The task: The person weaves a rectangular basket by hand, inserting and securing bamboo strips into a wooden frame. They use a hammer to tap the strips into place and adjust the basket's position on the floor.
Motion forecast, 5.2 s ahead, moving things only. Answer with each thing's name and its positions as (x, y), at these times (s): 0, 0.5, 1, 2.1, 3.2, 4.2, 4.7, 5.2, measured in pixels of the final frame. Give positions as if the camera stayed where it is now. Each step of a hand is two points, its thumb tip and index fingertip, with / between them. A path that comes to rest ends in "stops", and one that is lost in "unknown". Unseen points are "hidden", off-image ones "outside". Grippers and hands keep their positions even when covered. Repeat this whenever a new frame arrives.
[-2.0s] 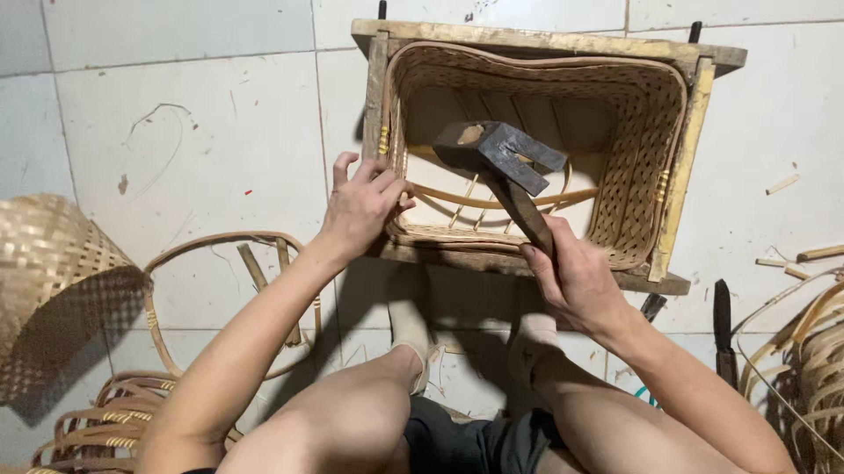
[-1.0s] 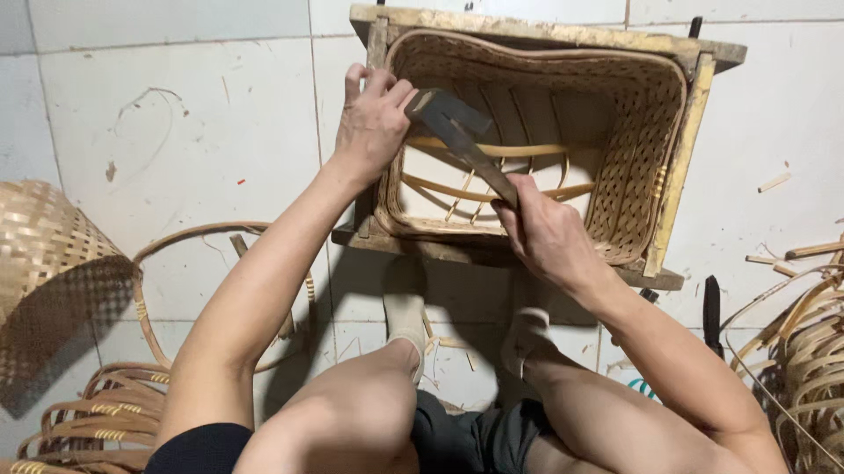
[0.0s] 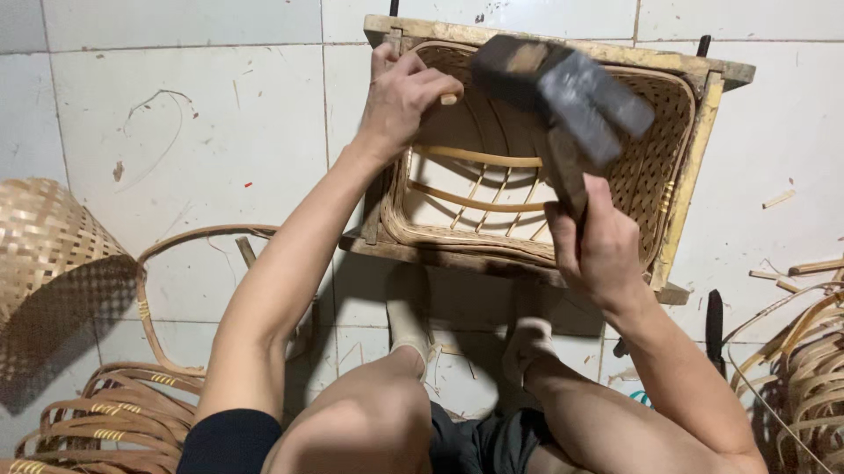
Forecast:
claw hammer with wooden handle: (564, 138) (523, 141) (529, 181) (708, 249) (633, 338) (704, 227) (696, 243) (697, 237)
woven basket in wooden frame: (541, 155) (541, 155) (541, 155) (541, 155) (544, 170) (515, 155) (510, 159) (503, 166)
short bamboo stick: (446, 99) (435, 136) (425, 172) (356, 342) stops
left hand: (452, 92)/(460, 88) (454, 92)/(460, 96) (424, 170)/(416, 164) (319, 295)/(298, 312) (320, 174)/(311, 164) (374, 135)/(348, 101) (373, 218)/(353, 173) (375, 204)/(361, 174)
right hand: (559, 204)/(567, 184) (543, 199)/(549, 170) (539, 239)/(547, 217) (683, 264)/(710, 260) (721, 211)/(736, 194) (680, 225)/(689, 219) (652, 273)/(638, 269) (667, 267)/(699, 256)

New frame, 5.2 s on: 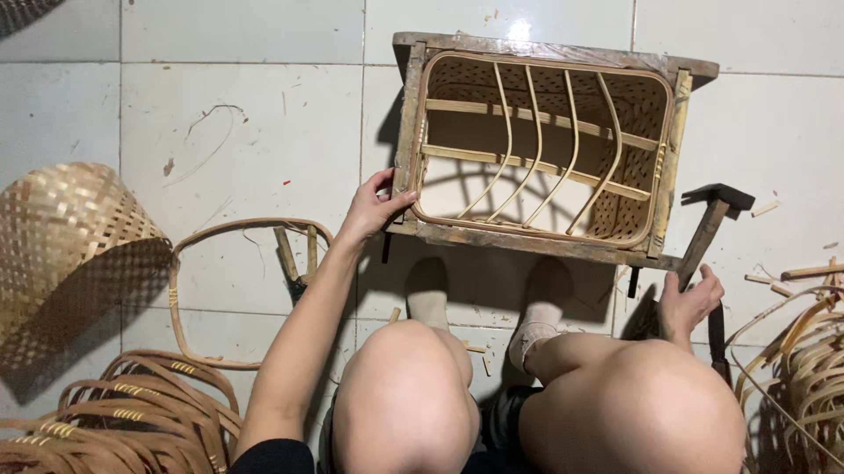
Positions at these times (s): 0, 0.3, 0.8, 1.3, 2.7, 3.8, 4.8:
claw hammer with wooden handle: (702, 237) (714, 232) (528, 206) (479, 227) (693, 274) stops
woven basket in wooden frame: (538, 151) (542, 147) (542, 146) (542, 146) (477, 83) outside outside
left hand: (414, 196)/(400, 173) (419, 181)/(395, 161) (420, 170)/(403, 155) (422, 172)/(396, 150) (422, 191)/(441, 152) (538, 172)/(550, 157) (578, 239)/(599, 214)
right hand: (676, 264)/(704, 254) (689, 251)/(714, 250) (560, 249)/(554, 217) (529, 261)/(510, 224) (560, 238)/(581, 214) (566, 262)/(574, 229) (576, 285)/(576, 262)

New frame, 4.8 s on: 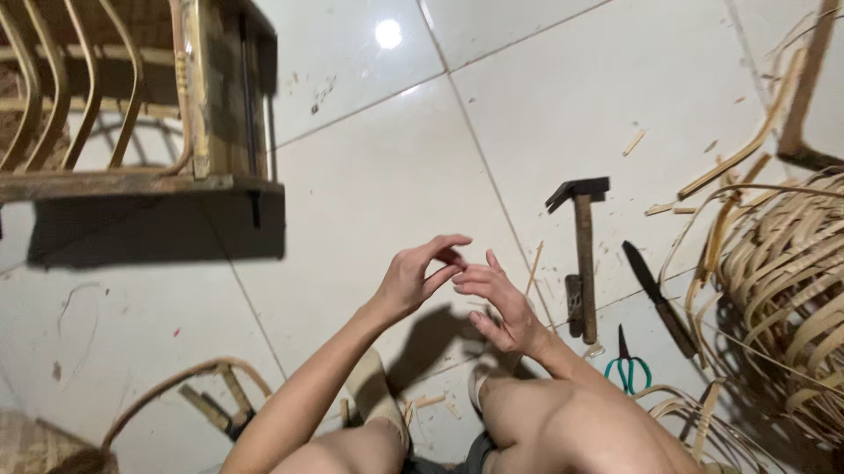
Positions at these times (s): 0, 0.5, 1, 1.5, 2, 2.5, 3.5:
claw hammer with wooden handle: (584, 250) (582, 245) (602, 210) outside outside outside (761, 18)
woven basket in wooden frame: hidden hidden outside outside outside outside (526, 10)
left hand: (457, 268)/(462, 236) (417, 251)/(418, 234) (370, 209)/(362, 163) (364, 221)/(363, 170) (363, 216)/(366, 168) (369, 209)/(367, 160) (471, 199)/(480, 128)
right hand: (481, 310)/(469, 289) (581, 285)/(593, 277) (616, 248)/(606, 255) outside outside outside (726, 91)/(722, 97)

